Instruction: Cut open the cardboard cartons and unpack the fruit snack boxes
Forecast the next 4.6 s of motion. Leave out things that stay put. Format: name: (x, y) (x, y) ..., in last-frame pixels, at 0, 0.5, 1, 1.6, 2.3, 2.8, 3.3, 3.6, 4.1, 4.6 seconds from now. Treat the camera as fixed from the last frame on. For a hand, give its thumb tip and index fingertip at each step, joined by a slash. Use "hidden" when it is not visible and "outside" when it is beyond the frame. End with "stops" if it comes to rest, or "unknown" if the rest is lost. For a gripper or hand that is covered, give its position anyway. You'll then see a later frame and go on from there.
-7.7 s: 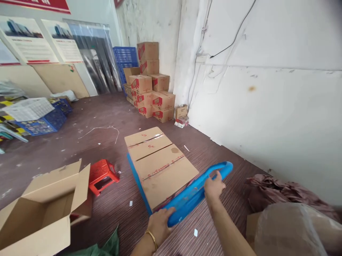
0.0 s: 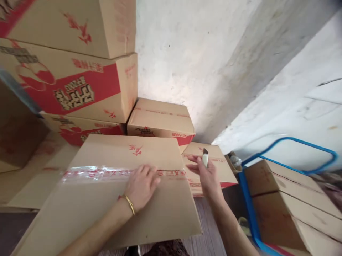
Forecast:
small white-handled knife: (205, 158) (205, 170) (198, 172) (188, 166) (216, 190) (103, 167) (63, 185) (64, 190) stops
left hand: (161, 179)/(160, 171) (175, 174)/(177, 170) (176, 174)/(178, 168) (182, 158)/(183, 159) (157, 160)/(160, 153) (66, 203)/(63, 204) (61, 212)/(66, 205) (59, 214)/(64, 208) (57, 214)/(60, 208) (56, 213)/(59, 207)
right hand: (192, 157)/(188, 160) (204, 164)/(199, 165) (197, 173)/(196, 177) (191, 167)/(189, 172) (205, 194)/(208, 204) (107, 167)/(114, 173) (65, 180)/(74, 177) (65, 183)/(72, 181) (65, 183)/(68, 185) (69, 182)/(71, 184)

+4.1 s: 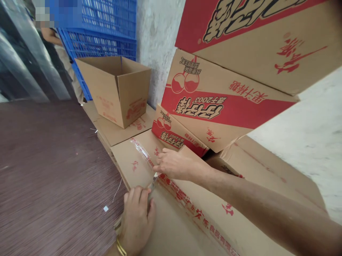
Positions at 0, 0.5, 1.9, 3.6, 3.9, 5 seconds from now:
small white-handled knife: (157, 175) (157, 175) (185, 185) outside outside (228, 218)
right hand: (162, 170)/(162, 173) (163, 172)/(163, 174) (188, 194)/(190, 195) outside outside (233, 225)/(227, 226)

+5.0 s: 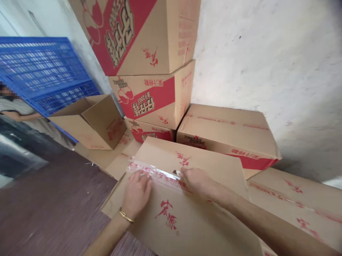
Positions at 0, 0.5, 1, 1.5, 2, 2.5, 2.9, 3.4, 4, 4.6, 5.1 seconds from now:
small white-handled knife: (178, 173) (161, 164) (184, 165) (192, 153) (211, 181) (253, 202) (257, 194) (250, 191) (244, 187) (233, 199) (231, 193)
taped cardboard carton with red print: (182, 192) (182, 192) (182, 192) (182, 192) (182, 192) (182, 192) (182, 192) (182, 192) (171, 169) (169, 160) (171, 158)
left hand: (149, 180)/(151, 174) (137, 180)/(141, 171) (190, 192)/(193, 183) (197, 179)/(191, 184) (194, 173)/(192, 180) (192, 171)/(190, 179) (194, 172)/(191, 178) (190, 171)/(187, 178) (193, 169)/(191, 175) (188, 162)/(187, 170) (191, 160)/(190, 167)
right hand: (180, 175)/(182, 179) (163, 166)/(166, 167) (188, 177)/(186, 170) (191, 160)/(190, 160) (212, 186)/(210, 187) (255, 204)/(248, 206) (254, 196)/(246, 204) (246, 192)/(242, 200) (232, 184)/(227, 185) (223, 190)/(216, 191) (221, 184)/(215, 185)

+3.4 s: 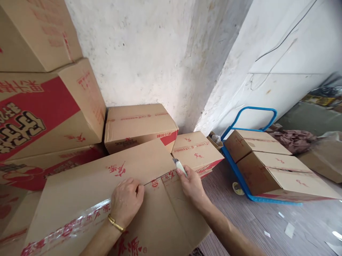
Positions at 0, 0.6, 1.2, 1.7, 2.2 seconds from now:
small white-handled knife: (179, 166) (176, 165) (174, 180) (172, 176) (173, 186)
taped cardboard carton with red print: (118, 206) (119, 199) (112, 192) (113, 187) (115, 192)
left hand: (138, 184)/(139, 192) (140, 179)/(141, 187) (132, 176)/(135, 184) (134, 172)/(136, 180) (134, 179)/(136, 175)
right hand: (178, 168)/(179, 175) (169, 169)/(168, 172) (167, 179)/(164, 183) (164, 175)/(161, 179) (164, 183)/(161, 183)

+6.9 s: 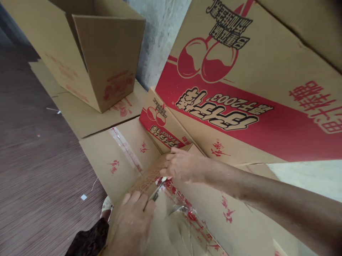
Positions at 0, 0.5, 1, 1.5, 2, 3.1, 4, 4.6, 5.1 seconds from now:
small white-handled knife: (164, 179) (180, 159) (170, 179) (169, 178) (180, 192) (180, 177) (186, 180) (231, 228) outside
taped cardboard carton with red print: (200, 224) (200, 224) (200, 224) (200, 224) (200, 224) (209, 232) (209, 234) outside hidden
left hand: (147, 206)/(152, 215) (150, 205)/(152, 216) (156, 193)/(157, 184) (155, 193)/(156, 185) (154, 192)/(154, 185) (171, 194)/(154, 200) (173, 201)/(163, 210) outside unknown
right hand: (173, 172)/(168, 176) (188, 163)/(184, 162) (178, 190)/(176, 188) (177, 192)/(176, 193) (189, 208)/(186, 205) (176, 187)/(169, 186) (183, 190)/(182, 193) (225, 236)/(215, 240) outside

